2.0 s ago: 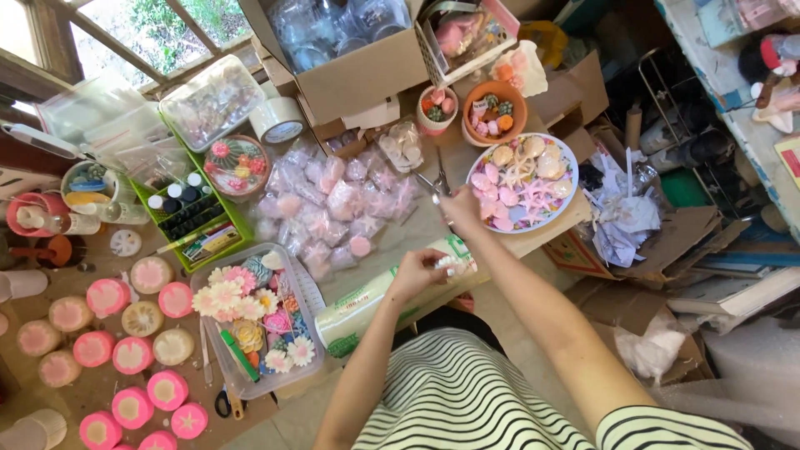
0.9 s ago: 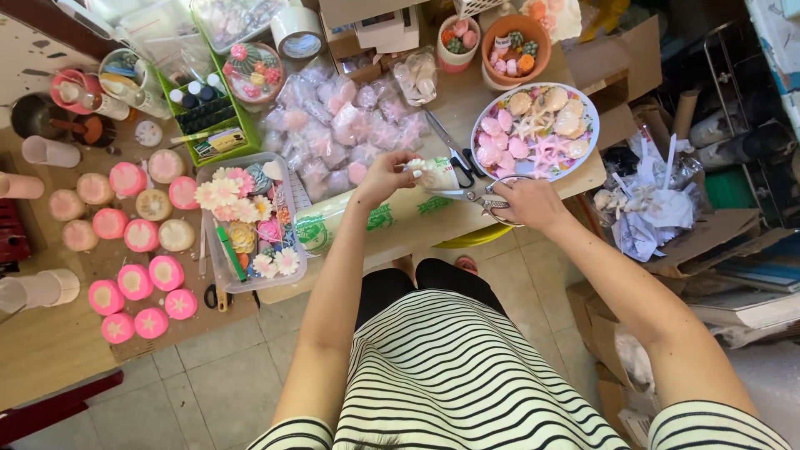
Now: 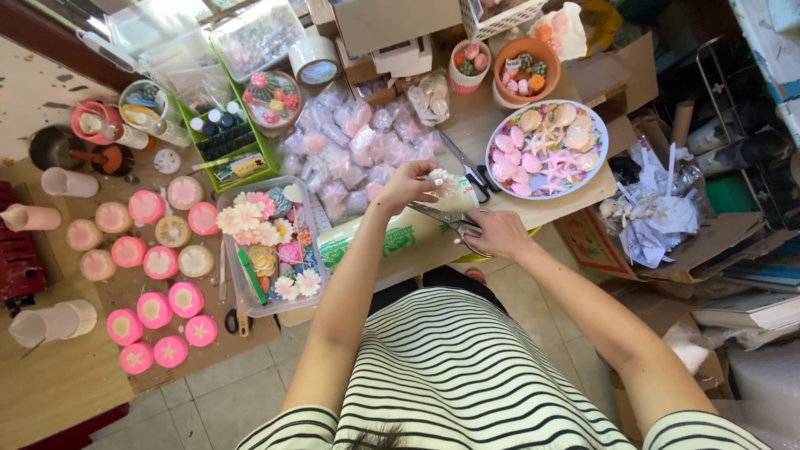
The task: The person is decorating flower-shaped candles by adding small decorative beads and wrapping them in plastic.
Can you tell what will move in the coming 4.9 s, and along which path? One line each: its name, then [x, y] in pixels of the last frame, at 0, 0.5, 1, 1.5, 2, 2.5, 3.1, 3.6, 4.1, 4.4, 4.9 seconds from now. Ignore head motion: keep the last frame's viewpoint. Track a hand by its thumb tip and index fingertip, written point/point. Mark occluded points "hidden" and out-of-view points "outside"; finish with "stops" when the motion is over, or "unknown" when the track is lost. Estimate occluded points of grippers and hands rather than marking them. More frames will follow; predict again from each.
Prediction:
white daisy candle with pink center: [439, 181] [399, 151] [388, 153] [380, 159] [410, 191] [438, 229] [438, 260] [439, 256] [435, 246] [442, 242] [451, 227]
silver metal scissors: [452, 224] [463, 149] stops
left hand: [441, 182]/[445, 175] [384, 156]/[397, 153] [370, 156]/[376, 152] [363, 160]/[375, 153] [386, 184]/[406, 178] [421, 219]/[441, 210] [424, 252]/[444, 241] [418, 241]/[447, 232] [418, 247]/[434, 222] [429, 246]/[442, 222] [443, 237]/[452, 215]
right hand: [462, 240]/[471, 219] [450, 154]/[455, 172] [445, 170]/[462, 177] [415, 202]/[404, 174] [436, 224]/[450, 221] [449, 236]/[458, 232] [466, 245]/[480, 228] [451, 301]/[471, 260] [478, 248]/[494, 247] [476, 204]/[486, 208] [453, 210]/[457, 206]

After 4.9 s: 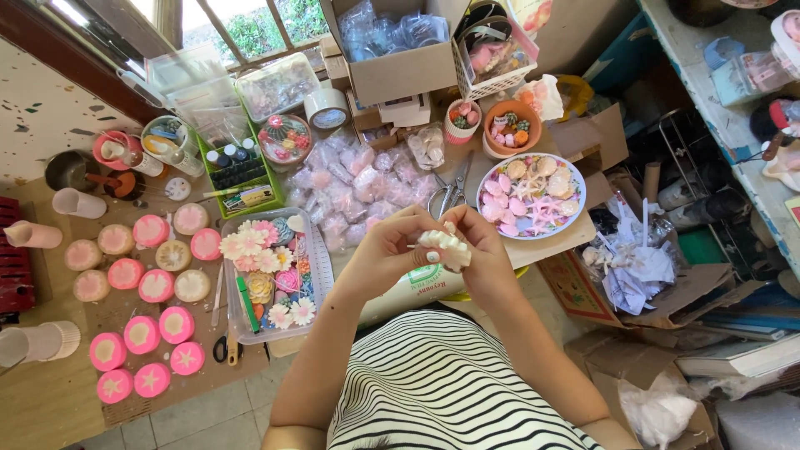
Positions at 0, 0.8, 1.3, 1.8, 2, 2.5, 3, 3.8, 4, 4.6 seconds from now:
white daisy candle with pink center: [445, 247] [445, 248] [449, 243] [469, 205] [474, 195] [467, 219] [458, 229] [443, 223] [447, 221] [446, 234]
left hand: [438, 254]/[446, 236] [443, 255]/[445, 203] [445, 254]/[459, 229] [471, 223]/[464, 175] [479, 218]/[452, 171] [461, 234]/[456, 206] [450, 240]/[450, 215] [440, 236]/[435, 207] [443, 236]/[438, 208] [442, 247]/[440, 219]
right hand: [446, 232]/[450, 229] [447, 238]/[450, 232] [464, 228]/[452, 223] [479, 216]/[480, 207] [487, 211]/[482, 199] [489, 249]/[507, 210] [504, 213]/[512, 216] [494, 210]/[487, 196] [464, 231]/[471, 214] [488, 203]/[487, 207]

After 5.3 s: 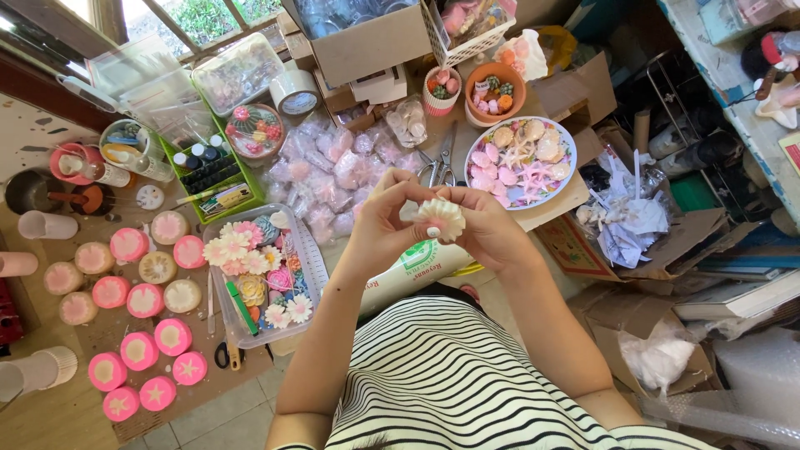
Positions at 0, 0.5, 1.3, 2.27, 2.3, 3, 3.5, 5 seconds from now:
white daisy candle with pink center: [439, 220] [432, 205] [437, 210] [458, 245] [458, 244] [450, 199] [445, 183] [398, 166]
left hand: [439, 229]/[435, 199] [438, 224]/[447, 197] [415, 209]/[437, 192] [453, 254]/[464, 238] [452, 254]/[463, 238] [453, 219]/[452, 183] [406, 163]/[435, 168] [370, 157]/[393, 157]
right hand: [444, 205]/[435, 199] [442, 200]/[417, 205] [473, 225]/[476, 208] [487, 265]/[496, 234] [492, 271]/[498, 235] [466, 219]/[452, 202] [440, 229]/[457, 154] [411, 201]/[427, 138]

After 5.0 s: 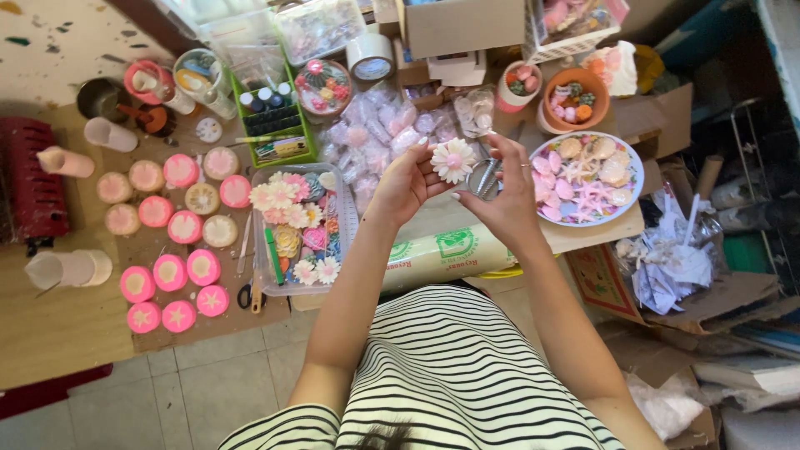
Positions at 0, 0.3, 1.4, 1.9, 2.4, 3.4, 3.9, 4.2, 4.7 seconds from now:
white daisy candle with pink center: [452, 160] [369, 170] [325, 192] stops
roll of plastic wrap with green print: [438, 256] [438, 256] [438, 256] [438, 256] [431, 267] [426, 250] [420, 250] stops
left hand: [422, 146]/[444, 150] [345, 171]/[362, 167] [320, 190]/[318, 177] [313, 180]/[317, 172] [344, 267]/[332, 267] [371, 266]/[359, 229] [371, 266]/[349, 227] stops
right hand: [456, 198]/[487, 137] [489, 208]/[514, 160] [504, 237]/[519, 197] [518, 243]/[534, 214] [511, 240]/[506, 242] [447, 227]/[445, 223] [393, 245]/[386, 239] [377, 245]/[368, 242] [373, 245]/[369, 239]

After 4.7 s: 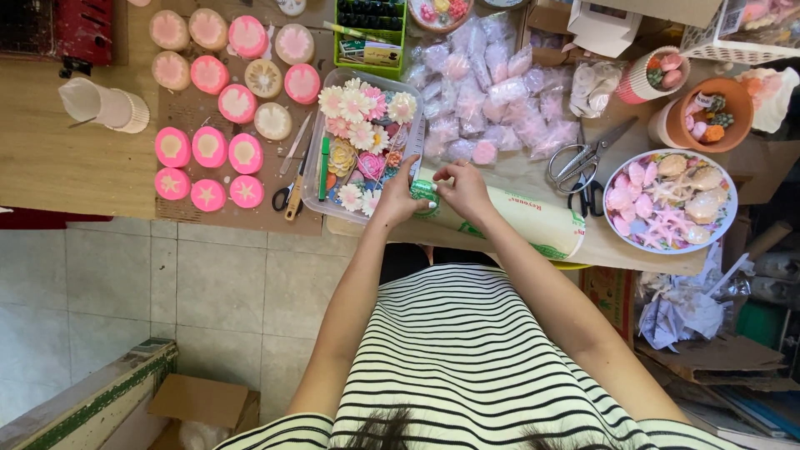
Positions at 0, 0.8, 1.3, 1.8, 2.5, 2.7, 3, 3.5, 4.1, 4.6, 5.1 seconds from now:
right hand: [439, 187]/[437, 179] [442, 190]/[433, 177] [440, 194]/[435, 188] [429, 184]/[433, 176] [442, 175]/[440, 173] [435, 185]/[435, 183] [427, 184]/[426, 179] [447, 171]/[443, 164] [462, 196]/[453, 190] [453, 188]/[451, 181] [442, 177]/[444, 177]

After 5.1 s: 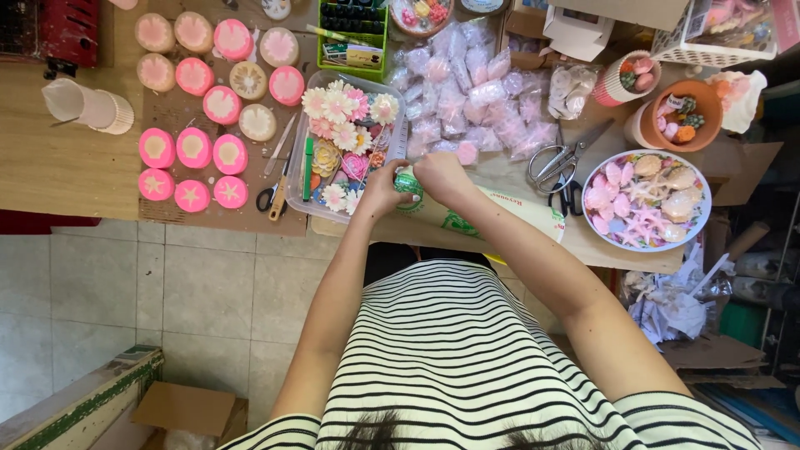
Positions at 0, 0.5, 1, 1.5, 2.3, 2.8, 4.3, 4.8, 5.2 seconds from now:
roll of plastic wrap with green print: [479, 209] [480, 208] [481, 210] [482, 210] [482, 209] [482, 209] [472, 203] [474, 203] [454, 224]
left hand: [415, 201]/[406, 162] [415, 199]/[406, 163] [416, 198]/[408, 162] [416, 197]/[408, 161] [417, 198]/[409, 161] [411, 183]/[413, 178] [424, 184]/[424, 182] [437, 193]/[438, 193] [429, 212]/[425, 215]
right hand: [427, 177]/[429, 177] [434, 176]/[439, 175] [427, 181]/[429, 175] [440, 173]/[439, 170] [435, 183]/[434, 181] [436, 184]/[435, 181] [543, 189]/[544, 199] [551, 200]/[569, 191] [364, 191]/[368, 184]

